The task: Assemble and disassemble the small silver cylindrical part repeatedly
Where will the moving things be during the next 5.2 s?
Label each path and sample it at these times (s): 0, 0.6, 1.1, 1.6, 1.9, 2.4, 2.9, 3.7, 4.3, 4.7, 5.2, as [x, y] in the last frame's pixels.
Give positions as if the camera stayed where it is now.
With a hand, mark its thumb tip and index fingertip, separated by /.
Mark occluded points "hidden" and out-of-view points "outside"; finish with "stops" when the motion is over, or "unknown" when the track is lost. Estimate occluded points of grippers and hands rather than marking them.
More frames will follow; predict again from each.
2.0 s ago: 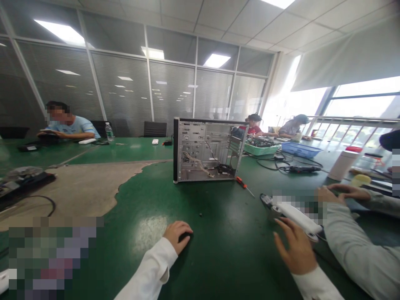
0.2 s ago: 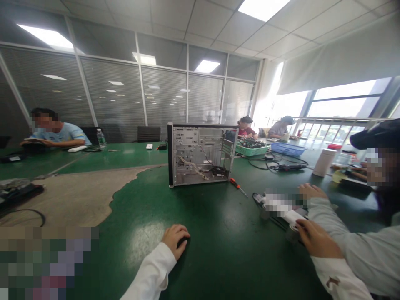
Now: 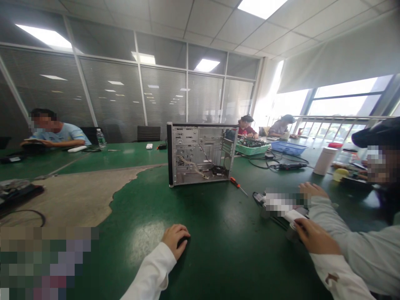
small silver cylinder: [292, 234] [287, 230] [189, 223] [180, 222] [181, 223] [179, 225] [178, 226] [182, 231] [181, 231] [182, 233] [182, 236]
left hand: [184, 242]/[190, 238] [185, 242]/[190, 238] [183, 238]/[183, 217] [180, 229]/[179, 213] [181, 229]/[180, 217] [180, 228]/[173, 216] [175, 228]/[171, 216] [179, 235]/[174, 217] [184, 234]/[175, 220] [180, 236]/[176, 217] [178, 237]/[178, 217]
right hand: [295, 226]/[296, 223] [284, 233]/[286, 224] [195, 231]/[187, 220] [190, 230]/[185, 210] [189, 233]/[183, 212] [188, 237]/[183, 212] [187, 240]/[182, 215] [188, 243]/[178, 222] [186, 246]/[179, 223] [186, 246]/[180, 221] [185, 251]/[179, 221]

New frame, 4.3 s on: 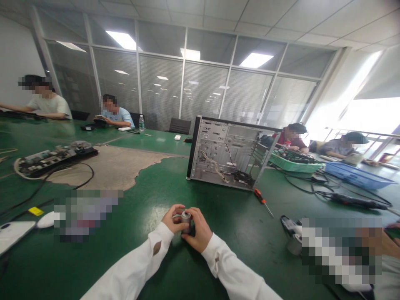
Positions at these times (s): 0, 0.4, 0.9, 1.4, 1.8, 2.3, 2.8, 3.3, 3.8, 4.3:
small silver cylinder: [186, 221] [187, 224] [185, 226] [187, 222] [187, 220] [185, 220] [186, 220] [184, 217] [184, 215] [182, 212]
left hand: [189, 225]/[183, 208] [184, 225]/[185, 206] [181, 225]/[187, 207] [190, 225]/[187, 209] [190, 224]/[184, 212] [183, 218]/[189, 214] [191, 225]/[188, 216] [188, 223]/[184, 211] [187, 217]/[178, 203] [182, 208]/[176, 204]
right hand: [187, 237]/[186, 213] [187, 237]/[187, 211] [186, 242]/[186, 211] [187, 236]/[189, 211] [189, 233]/[190, 209] [188, 235]/[191, 207] [189, 235]/[189, 212] [189, 233]/[191, 205] [195, 223]/[195, 204] [195, 223]/[193, 207]

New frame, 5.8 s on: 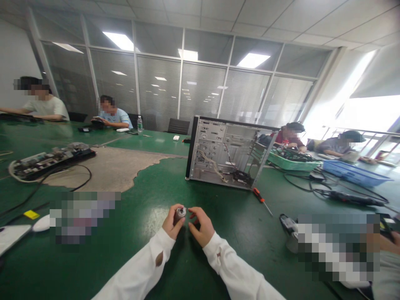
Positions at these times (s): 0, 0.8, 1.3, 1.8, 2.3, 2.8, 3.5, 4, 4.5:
small silver cylinder: [180, 214] [186, 219] [184, 218] [175, 212] [174, 214] [174, 214] [198, 237] [301, 270] [306, 267]
left hand: [185, 219]/[182, 208] [188, 224]/[188, 211] [186, 224]/[185, 209] [179, 216]/[175, 203] [165, 210]/[166, 202] [166, 211]/[166, 203] [187, 232]/[186, 212] [187, 226]/[186, 212] [182, 221]/[180, 210]
right hand: [193, 226]/[188, 211] [193, 224]/[190, 218] [195, 221]/[192, 217] [199, 220]/[198, 218] [207, 206]/[207, 204] [203, 213]/[201, 207] [194, 245]/[194, 224] [288, 264]/[300, 252] [209, 244]/[203, 225]

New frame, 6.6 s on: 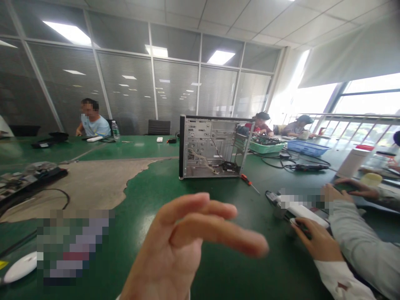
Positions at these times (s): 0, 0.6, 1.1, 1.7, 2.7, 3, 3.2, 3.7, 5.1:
small silver cylinder: [279, 212] [279, 212] [279, 212] [283, 210] [186, 209] [186, 213] [187, 217] [200, 242] [188, 219]
left hand: outside/[189, 209] [176, 218]/[176, 204] [177, 218]/[176, 205] [176, 218]/[176, 205] [186, 227]/[182, 207] [188, 218]/[188, 205] [187, 223]/[189, 209] [195, 252]/[203, 236] [185, 214]/[185, 214]
right hand: [293, 227]/[295, 220] [300, 222]/[298, 217] [296, 218]/[296, 217] [286, 211]/[286, 200] [188, 217]/[184, 199] [205, 225]/[203, 209] [212, 231]/[208, 216] [204, 254]/[198, 234] [194, 222]/[190, 210]

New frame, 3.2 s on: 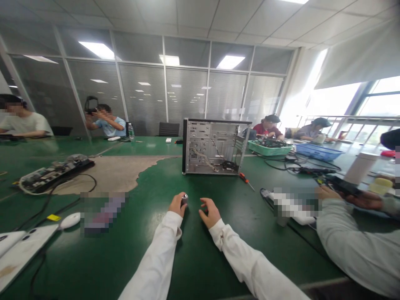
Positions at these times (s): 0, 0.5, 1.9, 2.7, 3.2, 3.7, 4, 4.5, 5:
small silver cylinder: [184, 201] [192, 219] [185, 202] [187, 198] [187, 198] [188, 200] [184, 204] [185, 203] [179, 199]
left hand: [184, 205]/[186, 195] [187, 224]/[194, 213] [182, 197]/[183, 198] [183, 201]/[181, 202] [182, 199]/[180, 202] [181, 199]/[179, 199] [179, 197]/[179, 198] [186, 206]/[184, 197] [176, 196]/[182, 201]
right hand: [203, 212]/[201, 200] [195, 227]/[190, 212] [189, 203]/[186, 195] [193, 191]/[188, 194] [193, 191]/[188, 192] [193, 191]/[188, 197] [189, 197]/[188, 204] [189, 196]/[186, 207] [190, 194]/[186, 203]

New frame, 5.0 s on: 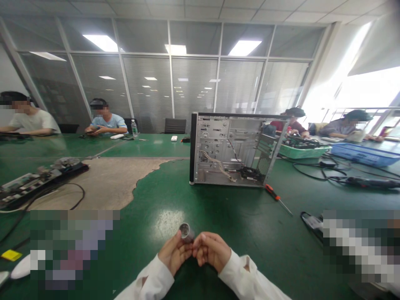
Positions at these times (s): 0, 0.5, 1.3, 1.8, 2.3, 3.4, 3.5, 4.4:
small silver cylinder: [186, 232] [188, 237] [189, 243] [193, 240] [189, 235] [216, 261] [218, 267] [370, 283]
tiny dark metal insert: hidden hidden [192, 235] [199, 226] [217, 241] stops
left hand: [181, 231]/[190, 236] [188, 247]/[183, 225] [190, 252]/[189, 226] [189, 253]/[189, 227] [182, 249]/[183, 226] [200, 274]/[210, 267] [205, 283]/[216, 276] [202, 275]/[211, 270]
right hand: [202, 233]/[195, 246] [194, 252]/[193, 232] [197, 238]/[192, 235] [203, 230]/[200, 229] [235, 250]/[231, 236] [224, 280]/[218, 247] [223, 281]/[213, 257] outside/[327, 274]

